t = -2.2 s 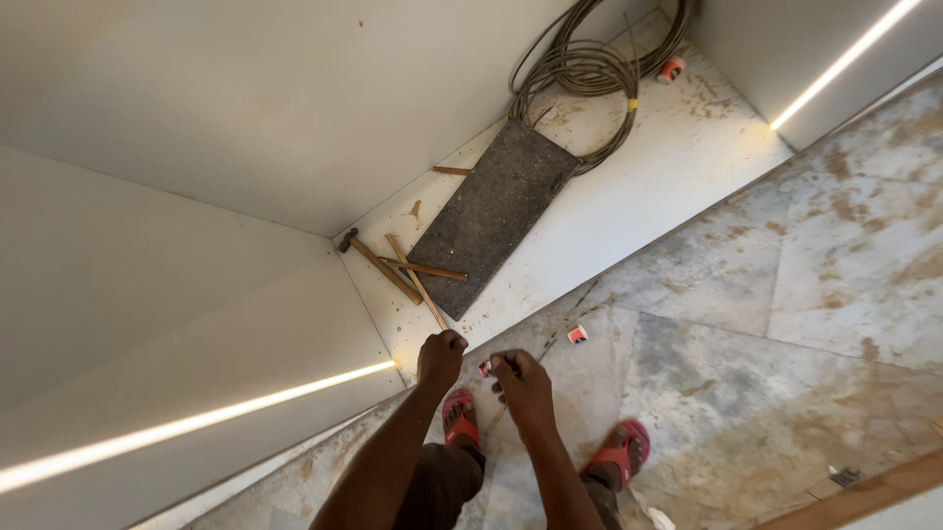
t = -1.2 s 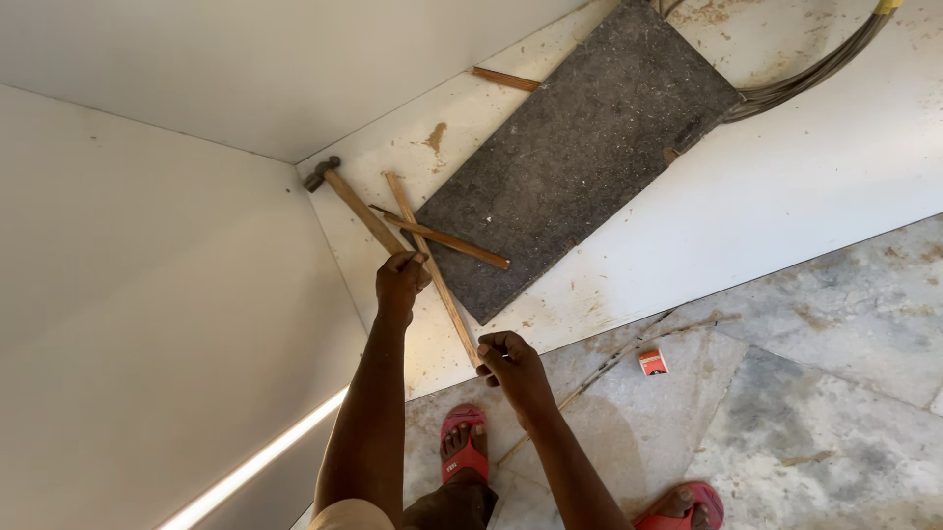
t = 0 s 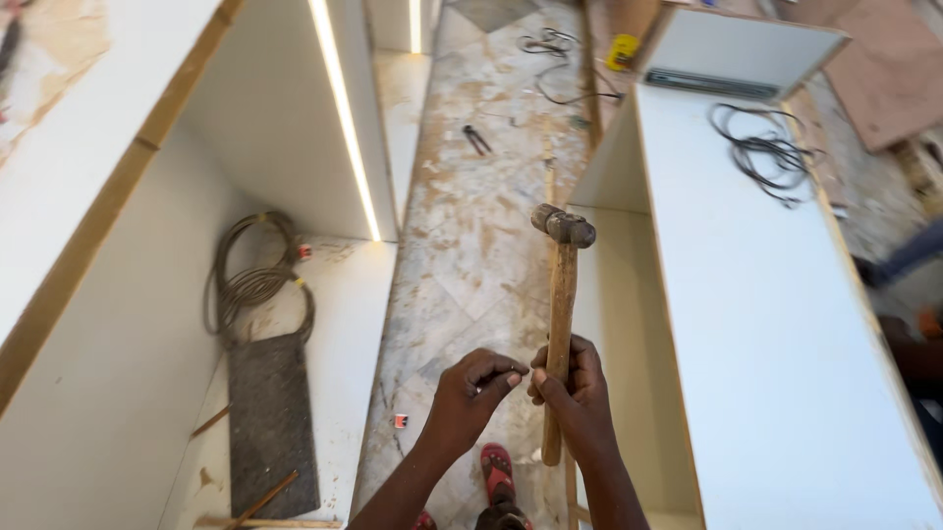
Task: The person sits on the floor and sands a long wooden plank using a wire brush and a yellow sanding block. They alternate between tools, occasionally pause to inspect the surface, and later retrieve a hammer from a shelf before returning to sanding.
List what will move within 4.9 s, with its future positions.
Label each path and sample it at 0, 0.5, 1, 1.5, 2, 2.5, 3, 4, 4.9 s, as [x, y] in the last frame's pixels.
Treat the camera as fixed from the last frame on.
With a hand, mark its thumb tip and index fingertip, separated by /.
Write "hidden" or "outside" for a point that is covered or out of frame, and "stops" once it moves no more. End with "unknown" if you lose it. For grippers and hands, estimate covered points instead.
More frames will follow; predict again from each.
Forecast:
ball-peen hammer with wooden handle: [561, 317] outside hidden hidden hidden hidden hidden hidden outside
small metal nail: [522, 370] outside outside hidden hidden hidden hidden hidden hidden
left hand: [515, 379]/[519, 377] outside outside unknown
right hand: [541, 370]/[551, 344] outside outside unknown

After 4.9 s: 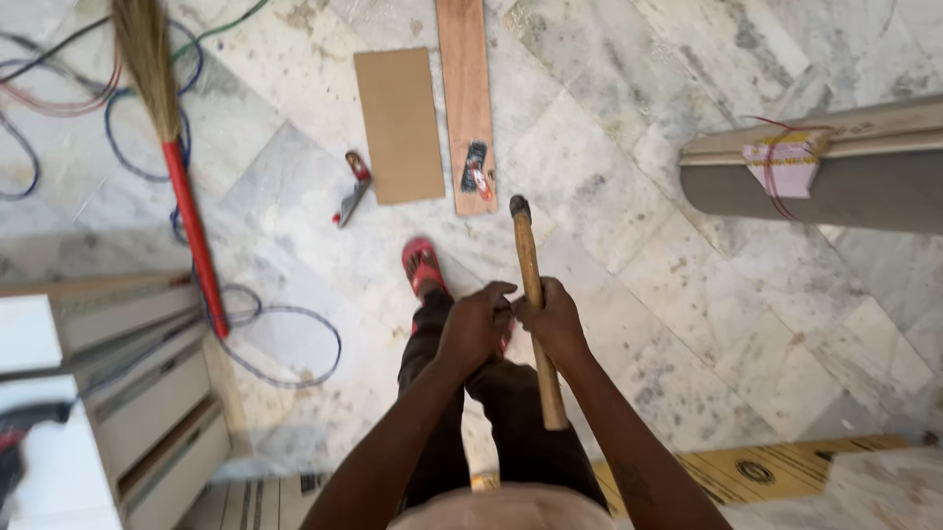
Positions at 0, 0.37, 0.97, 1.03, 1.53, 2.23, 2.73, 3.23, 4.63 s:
ball-peen hammer with wooden handle: [533, 297] [518, 212] [521, 201] [518, 198] [501, 173] [613, 207] [555, 261] [521, 269] [514, 127]
left hand: [506, 311]/[512, 289] [499, 217]/[504, 210] [490, 183]/[489, 180] [488, 177]/[488, 173] [494, 161]/[495, 154] [588, 191]/[579, 184] [573, 254]/[576, 243] [541, 254]/[542, 242] [489, 102]/[489, 95]
right hand: [515, 304]/[528, 292] [506, 224]/[519, 212] [516, 203]/[514, 201] [513, 200]/[510, 197] [501, 184]/[503, 174] [575, 190]/[581, 172] [544, 250]/[540, 242] [502, 254]/[494, 233] [508, 134]/[506, 109]

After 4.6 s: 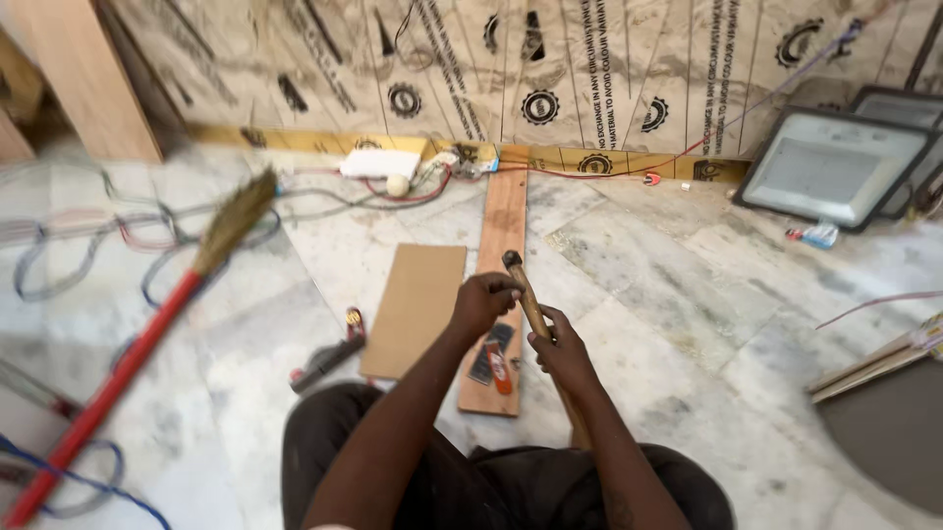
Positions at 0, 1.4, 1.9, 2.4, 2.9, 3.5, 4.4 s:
left hand: [515, 294]/[518, 289] [515, 303]/[518, 298] [519, 312]/[519, 307] [516, 317]/[517, 312] [516, 313]/[518, 306] [513, 312]/[514, 303] [511, 317]/[508, 299]
right hand: [530, 336]/[538, 312] [546, 336]/[551, 336] [546, 332]/[546, 335] [535, 342]/[545, 341] [539, 336]/[545, 335] [537, 343]/[545, 342] [539, 346]/[549, 344]

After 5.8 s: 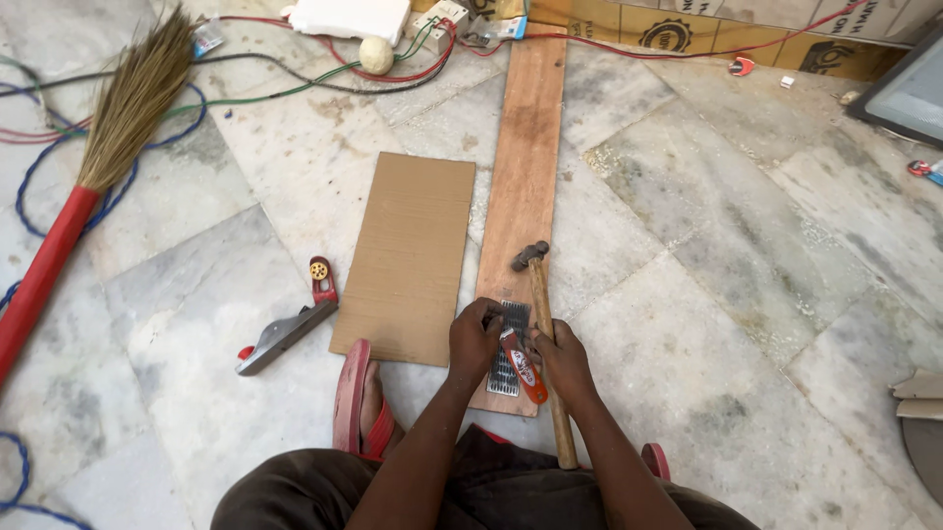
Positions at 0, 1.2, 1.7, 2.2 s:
ball-peen hammer with wooden handle: [548, 342] [572, 335] [568, 330] [574, 320]
left hand: [500, 316]/[499, 306] [510, 292]/[508, 263] stops
right hand: [535, 328]/[532, 326] [566, 346]/[579, 349] [564, 341]/[576, 340] [569, 333]/[580, 334]

